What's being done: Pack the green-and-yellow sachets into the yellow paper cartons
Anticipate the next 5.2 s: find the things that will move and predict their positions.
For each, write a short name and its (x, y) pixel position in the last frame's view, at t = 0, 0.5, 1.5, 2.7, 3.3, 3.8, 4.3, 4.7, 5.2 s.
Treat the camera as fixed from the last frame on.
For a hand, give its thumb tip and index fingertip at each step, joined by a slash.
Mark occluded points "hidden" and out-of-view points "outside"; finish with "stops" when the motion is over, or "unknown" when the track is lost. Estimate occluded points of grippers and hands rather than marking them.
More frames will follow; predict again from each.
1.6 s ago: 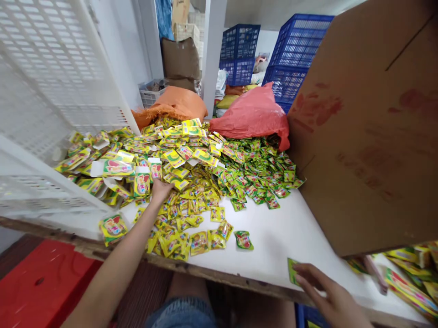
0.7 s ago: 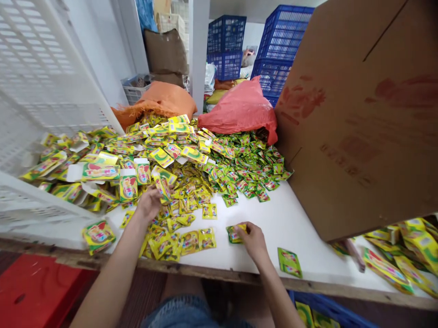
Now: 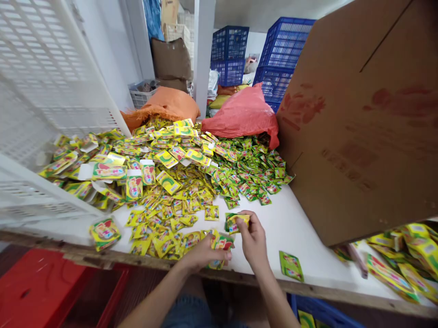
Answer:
yellow paper carton: (168, 182) (168, 182) (168, 182) (168, 182) (166, 178) (176, 196) (212, 221) (218, 235) (239, 251)
green sachet: (236, 222) (223, 233) hidden hidden hidden hidden hidden hidden hidden
yellow sachet: (211, 212) (211, 212) (211, 212) (211, 212) (211, 212) (230, 212) (290, 262) (290, 267) (259, 233)
green sachet: (291, 266) (291, 266) (291, 266) (291, 266) (291, 266) (291, 266) (292, 269) (292, 270) (261, 235)
left hand: (233, 255)/(231, 247) (232, 260)/(230, 254) (225, 242)/(222, 229) (221, 239)/(225, 236) (181, 183)/(174, 177) (178, 201)/(165, 186) (213, 220)/(207, 208) (222, 230)/(222, 226) (249, 253)/(243, 255)
right hand: (240, 219)/(240, 216) (225, 233)/(220, 233) (234, 241)/(233, 235) (233, 244)/(227, 241) (252, 239)/(250, 239) (229, 208)/(234, 215) (293, 256)/(293, 258) (294, 266)/(284, 257) (260, 234)/(259, 233)

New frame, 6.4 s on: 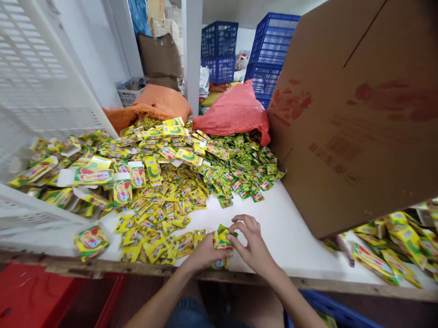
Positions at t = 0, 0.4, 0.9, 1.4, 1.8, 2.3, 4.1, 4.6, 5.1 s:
left hand: (233, 254)/(232, 237) (233, 255)/(230, 242) (232, 253)/(230, 239) (228, 246)/(222, 231) (223, 245)/(219, 238) (221, 244)/(226, 243) unknown
right hand: (230, 237)/(230, 236) (225, 230)/(224, 231) (229, 235)/(229, 229) (233, 242)/(233, 235) (229, 242)/(227, 238) (227, 245)/(223, 242) (218, 148)/(219, 146) (233, 167)/(231, 166) (244, 180)/(245, 177)

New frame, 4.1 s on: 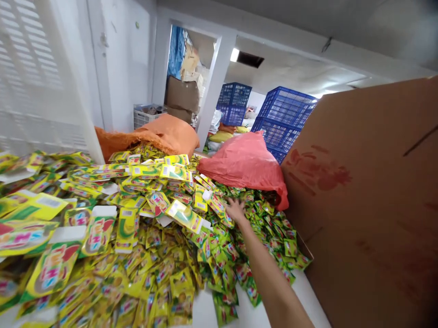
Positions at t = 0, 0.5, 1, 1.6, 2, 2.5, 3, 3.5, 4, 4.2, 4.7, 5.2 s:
right hand: (224, 203)/(226, 198) (245, 245)/(240, 238) (256, 264)/(255, 256) (190, 227)/(191, 215) outside outside outside outside outside outside outside outside

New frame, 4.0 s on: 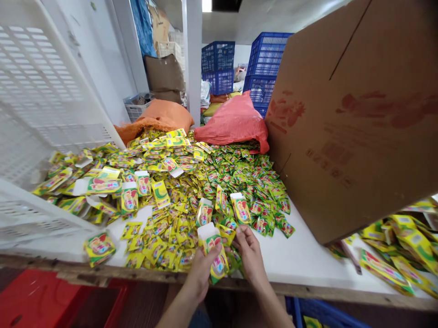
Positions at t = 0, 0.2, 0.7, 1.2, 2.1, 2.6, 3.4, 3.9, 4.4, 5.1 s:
green and yellow sachets: (227, 234) (231, 234) (236, 227) (225, 232) (218, 241) (222, 240) (221, 242) (218, 241) (217, 245) hidden
left hand: (222, 242)/(223, 238) (222, 244)/(224, 242) (231, 252)/(229, 245) (232, 256)/(231, 243) (231, 257)/(230, 242) (231, 258)/(231, 240) (231, 256)/(232, 244) (227, 246)/(228, 235) (226, 251)/(229, 240) (232, 265)/(232, 246)
right hand: (237, 230)/(236, 233) (237, 234)/(234, 240) (238, 227)/(234, 222) (232, 232)/(228, 227) (227, 240)/(220, 239) (223, 241)/(223, 238) (225, 241)/(227, 240) (227, 242)/(226, 241) (227, 239)/(225, 245) (224, 248)/(220, 243)

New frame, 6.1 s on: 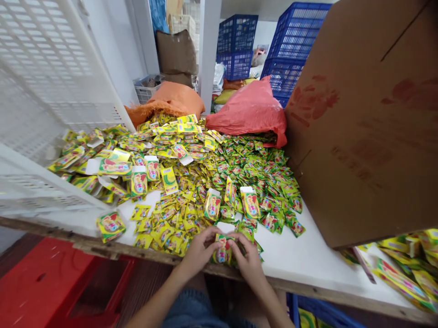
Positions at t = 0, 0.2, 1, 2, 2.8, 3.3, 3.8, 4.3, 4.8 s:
yellow paper carton: (213, 204) (213, 204) (213, 204) (205, 198) (190, 214) (190, 226) (193, 233) (213, 247) (215, 247)
green and yellow sachets: hidden hidden hidden hidden (210, 242) (208, 247) (210, 250) (227, 216) (220, 225)
left hand: (222, 244)/(223, 235) (222, 242)/(223, 234) (219, 240)/(222, 238) (206, 203)/(201, 192) (199, 217)/(200, 213) (197, 222)/(200, 226) (200, 226)/(206, 232) (223, 242)/(224, 240) (226, 244)/(226, 244)
right hand: (232, 241)/(228, 239) (233, 238)/(229, 230) (231, 245)/(226, 241) (239, 245)/(234, 241) (215, 243)/(209, 231) (215, 256)/(205, 238) (213, 259)/(210, 245) (231, 221)/(229, 211) (226, 228)/(221, 225)

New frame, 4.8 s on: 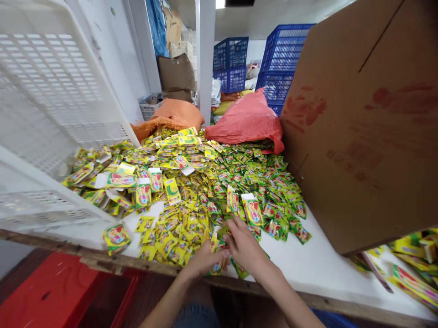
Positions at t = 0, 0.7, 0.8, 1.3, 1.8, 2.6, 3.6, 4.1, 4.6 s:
yellow paper carton: (219, 255) (225, 254) (225, 254) (225, 251) (224, 251) (226, 259) (227, 260) (234, 264) hidden
left hand: (230, 252)/(230, 252) (236, 254)/(236, 239) (235, 255)/(235, 241) (234, 254)/(233, 235) (233, 254)/(228, 235) (225, 249)/(228, 246) (224, 251)/(227, 250) (237, 259)/(239, 256) (231, 198)/(227, 194)
right hand: (229, 235)/(224, 232) (231, 232)/(231, 230) (230, 231)/(230, 230) (228, 244)/(227, 247) (233, 245)/(234, 239) (232, 250)/(228, 245) (234, 254)/(230, 251) (245, 262)/(240, 257) (283, 295)/(278, 286)

